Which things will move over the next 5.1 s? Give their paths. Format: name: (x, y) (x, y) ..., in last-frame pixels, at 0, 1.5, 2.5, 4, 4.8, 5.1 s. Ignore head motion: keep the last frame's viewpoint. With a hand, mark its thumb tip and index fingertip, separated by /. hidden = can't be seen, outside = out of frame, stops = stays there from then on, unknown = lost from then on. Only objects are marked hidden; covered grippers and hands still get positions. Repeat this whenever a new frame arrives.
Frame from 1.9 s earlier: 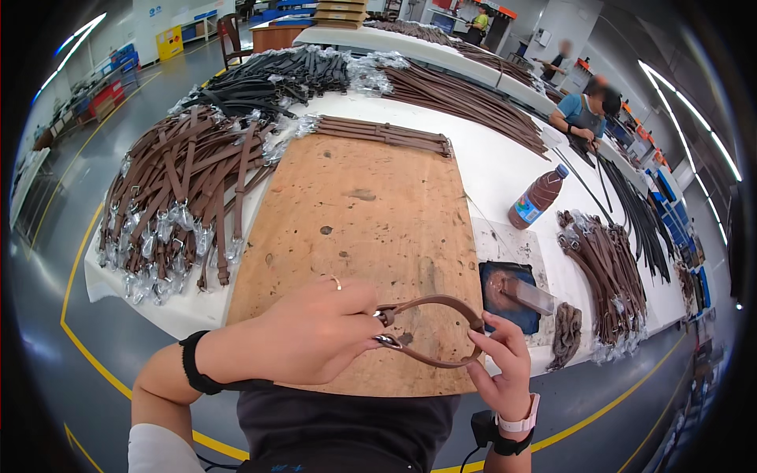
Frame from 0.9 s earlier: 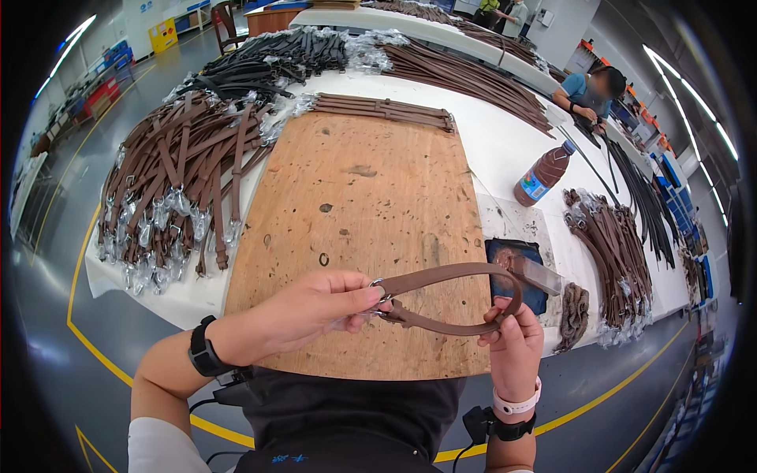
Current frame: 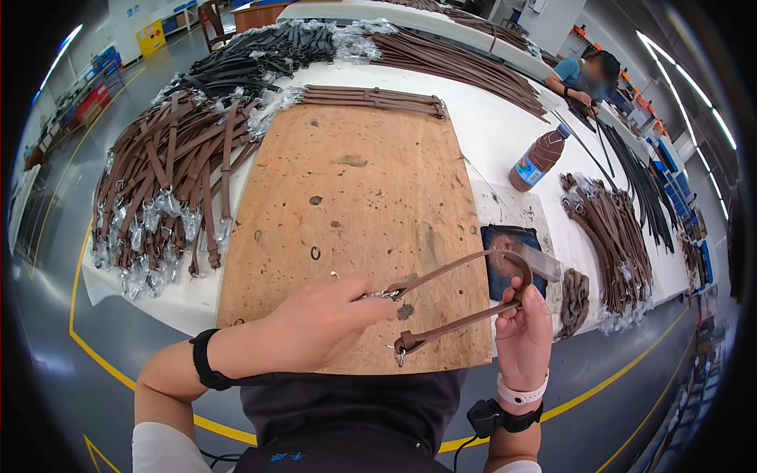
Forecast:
brown leather strap with metal clasps: (524, 274) (496, 328) (498, 328) (482, 354) stops
clear plastic edge-paint applicator: (535, 260) (534, 262) (566, 268) (514, 315) (511, 319) (534, 324)
left hand: (373, 327)/(387, 315) (349, 321)/(364, 311) (357, 321)/(362, 312) (350, 340)/(367, 328) (354, 339)/(368, 327) (353, 333)/(369, 319)
right hand: (534, 286)/(518, 277) (541, 284)/(555, 259) (587, 289)/(588, 260) (545, 344)/(564, 281) (544, 346)/(559, 279) (567, 357)/(581, 290)

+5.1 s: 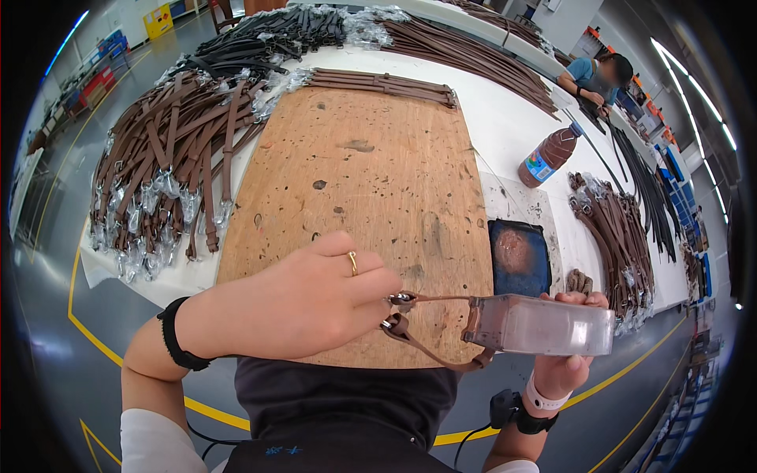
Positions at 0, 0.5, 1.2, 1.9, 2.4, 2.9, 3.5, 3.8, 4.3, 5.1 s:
brown leather strap with metal clasps: (486, 355) (495, 291) (486, 283) (493, 289) (496, 285) (509, 297) (506, 285) (492, 267) (498, 278) (502, 276)
clear plastic edge-paint applicator: (541, 325) (501, 346) (498, 344) (498, 335) (548, 329) (566, 277) (547, 271) stops
left hand: (352, 325)/(370, 311) (358, 316)/(371, 302) (353, 315)/(361, 297) (363, 317)/(372, 305) (354, 307)/(372, 294) (351, 300)/(368, 291) (347, 296)/(366, 283) (344, 289)/(358, 277) (346, 302)/(366, 288) (361, 308)/(375, 290)
right hand: (573, 362)/(588, 293) (527, 398)/(565, 321) (520, 388)/(568, 325) (528, 384)/(559, 307) (580, 368)/(594, 304) (578, 290)/(584, 270) (560, 284)/(579, 270) (528, 304)/(533, 288) (529, 311)/(535, 286) (434, 355)/(449, 307)

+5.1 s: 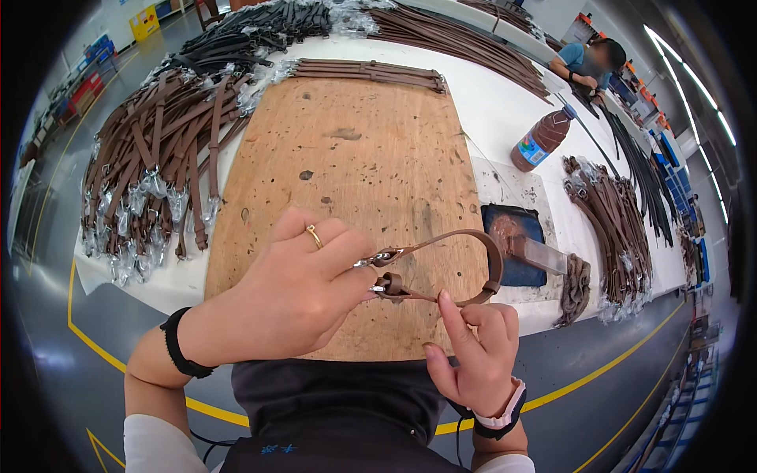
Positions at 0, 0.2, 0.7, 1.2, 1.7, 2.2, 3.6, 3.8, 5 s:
brown leather strap with metal clasps: (496, 263) (494, 263) (494, 266) (491, 293) (490, 314) (459, 301) (477, 272) (473, 274) (379, 100)
left hand: (350, 300)/(363, 281) (353, 300)/(369, 284) (337, 295)/(356, 277) (341, 306)/(352, 291) (358, 335)/(373, 321) (358, 335)/(373, 321) (359, 303)/(358, 290) (370, 310)/(363, 298) (227, 101)/(232, 76)
right hand: (429, 346)/(442, 296) (430, 339)/(447, 293) (524, 303)/(529, 275) (522, 303)/(522, 278) (459, 349)/(455, 298) (443, 348)/(443, 301) (518, 303)/(530, 284) (446, 323)/(469, 321) (560, 92)/(562, 78)

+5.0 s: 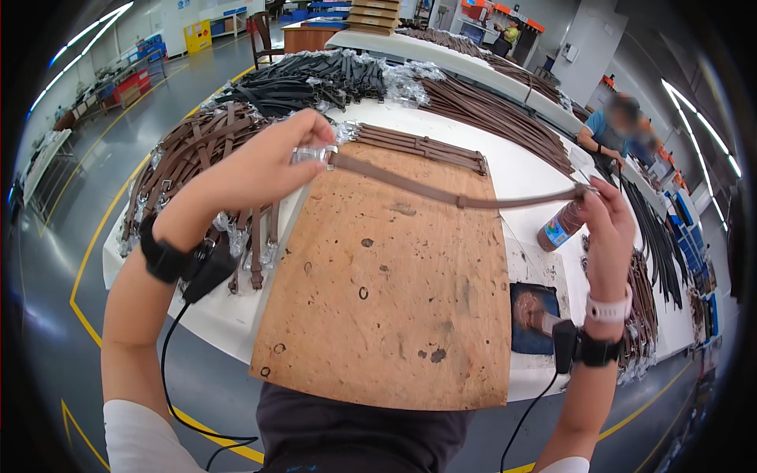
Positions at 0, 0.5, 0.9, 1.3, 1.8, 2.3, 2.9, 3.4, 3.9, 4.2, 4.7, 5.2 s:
brown leather strap with metal clasps: (455, 200) (430, 157) (421, 170) (419, 164) stops
brown leather strap with metal clasps: (274, 219) (274, 219) (274, 219) (274, 219) (274, 219) (274, 219) (274, 219) (274, 219) (262, 174) (426, 156) (466, 331) (472, 338)
left hand: (321, 168)/(325, 144) (339, 138)/(338, 127) (350, 145)/(345, 135) (343, 152)/(338, 146) (339, 148)/(336, 144) (345, 151)/(339, 143) (348, 149)/(338, 137) (294, 160)/(283, 158) (286, 131)/(278, 126) (381, 181)/(392, 159) (382, 328)/(393, 302) (363, 334)/(363, 318)
right hand: (589, 195)/(592, 180) (523, 167)/(521, 165) (504, 176)/(502, 175) (494, 186)/(497, 182) (493, 182)/(494, 181) (497, 183)/(496, 185) (496, 188)/(499, 184) (510, 176)/(512, 168) (508, 247)/(503, 220) (487, 289)/(475, 264) (558, 337)/(541, 324) (576, 338)/(564, 323)

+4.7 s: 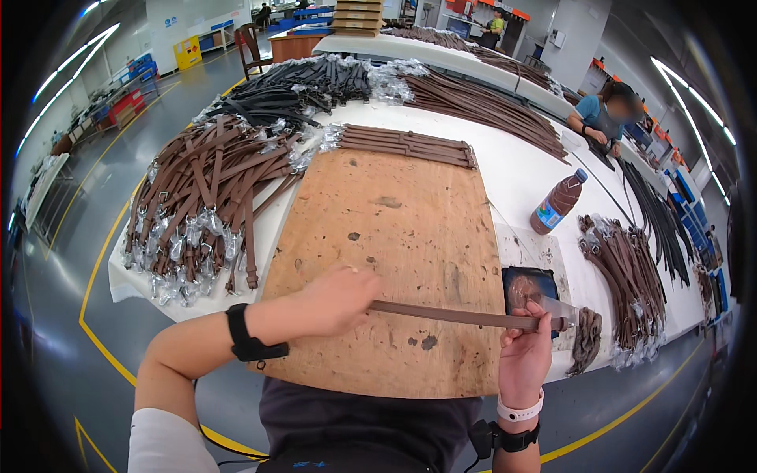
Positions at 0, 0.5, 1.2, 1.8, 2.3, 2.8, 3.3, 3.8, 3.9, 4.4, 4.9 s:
clear plastic edge-paint applicator: (554, 309) (554, 309) (554, 309) (554, 309) (554, 309) (554, 309) (551, 308) (558, 311) (565, 313) (538, 343) (509, 350)
brown leather strap with metal clasps: (455, 316) (462, 322) (455, 394) (450, 390) (460, 399) (476, 399) (488, 307) (485, 295) stops
left hand: (371, 317)/(380, 291) (351, 322)/(349, 307) (393, 345)/(417, 331) (402, 350)/(413, 342) (405, 348)/(412, 339) (399, 348)/(410, 343) (388, 313)/(399, 302) (394, 303)/(404, 293) (397, 304)/(409, 295) (408, 322)/(419, 312) (409, 329)/(419, 317)
right hand: (551, 315)/(532, 303) (570, 315)/(556, 300) (461, 330)/(467, 327) (450, 343)/(461, 344) (442, 344)/(442, 317) (450, 343)/(453, 309) (556, 327)/(572, 298) (561, 329)/(577, 311) (572, 324)/(584, 309) (568, 376)/(586, 325) (528, 386)/(564, 337)

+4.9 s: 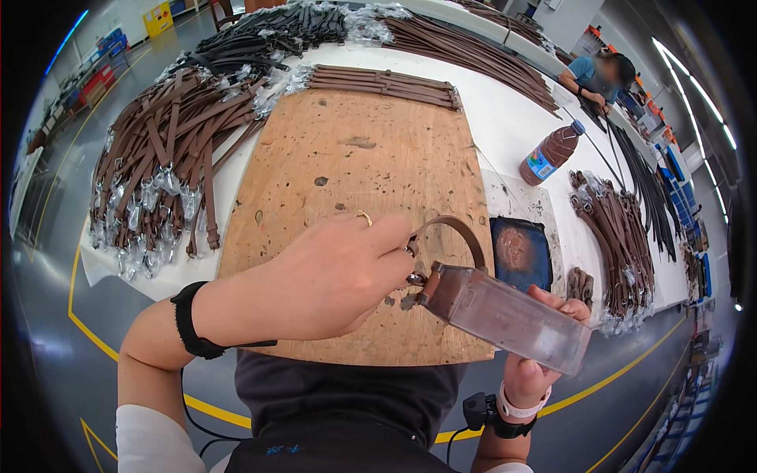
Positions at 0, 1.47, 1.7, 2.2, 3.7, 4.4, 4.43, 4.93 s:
clear plastic edge-paint applicator: (505, 318) (540, 327) (555, 317) (517, 318) (579, 306) (564, 267) (562, 265) (542, 258)
brown leather strap with metal clasps: (478, 254) (493, 275) (496, 300) (498, 373) (491, 359) (488, 342) (488, 341) (482, 333)
left hand: (385, 289)/(397, 275) (374, 293)/(396, 279) (374, 300)/(397, 289) (370, 318)/(396, 320) (355, 331)/(386, 323) (351, 312)/(379, 313) (351, 312)/(379, 313) (343, 308)/(369, 304)
right hand: (525, 364)/(564, 304) (555, 366)/(583, 308) (587, 352)/(598, 296) (545, 360)/(572, 288) (602, 340)/(613, 289) (576, 282)/(584, 261) (574, 279)/(582, 259) (565, 278)/(580, 262)

